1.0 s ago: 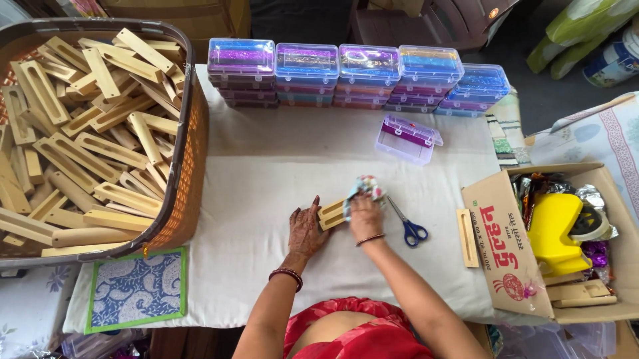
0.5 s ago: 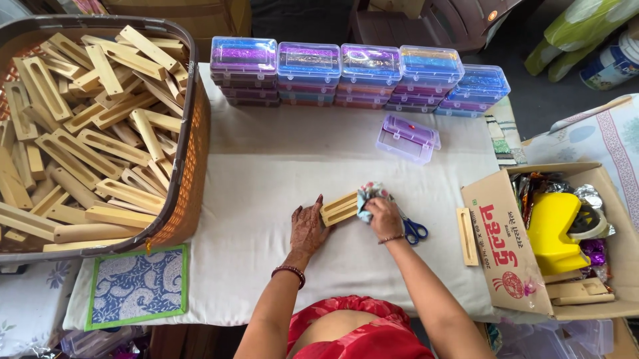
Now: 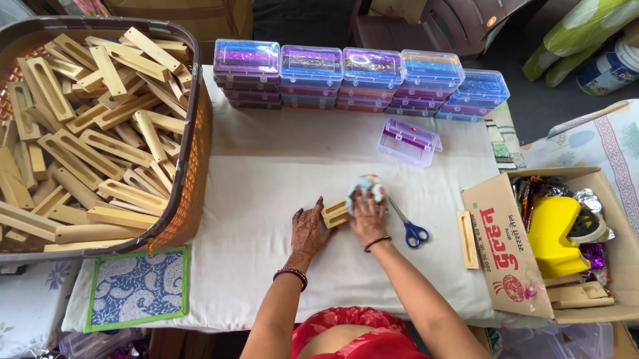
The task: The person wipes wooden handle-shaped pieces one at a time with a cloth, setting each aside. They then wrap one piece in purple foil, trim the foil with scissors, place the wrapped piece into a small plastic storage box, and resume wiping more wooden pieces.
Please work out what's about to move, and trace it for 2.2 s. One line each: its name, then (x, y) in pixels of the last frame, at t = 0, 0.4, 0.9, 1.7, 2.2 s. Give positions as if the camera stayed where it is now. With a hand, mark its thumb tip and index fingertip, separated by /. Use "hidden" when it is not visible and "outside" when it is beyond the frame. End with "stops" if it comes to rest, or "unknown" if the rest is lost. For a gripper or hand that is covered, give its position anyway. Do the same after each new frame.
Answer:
floral patterned cloth: (366, 190) (346, 201) (346, 205) (360, 202) (353, 214)
slotted wooden handle piece: (340, 212) (364, 203) (365, 202) (369, 203) (371, 203)
left hand: (334, 230)/(319, 197) (326, 223)/(320, 196) (329, 227)/(320, 198) (342, 232)/(328, 199) (348, 231)/(335, 207)
right hand: (344, 220)/(347, 196) (335, 215)/(334, 213) (335, 225)/(336, 217) (347, 227)/(344, 210) (361, 237)/(347, 227)

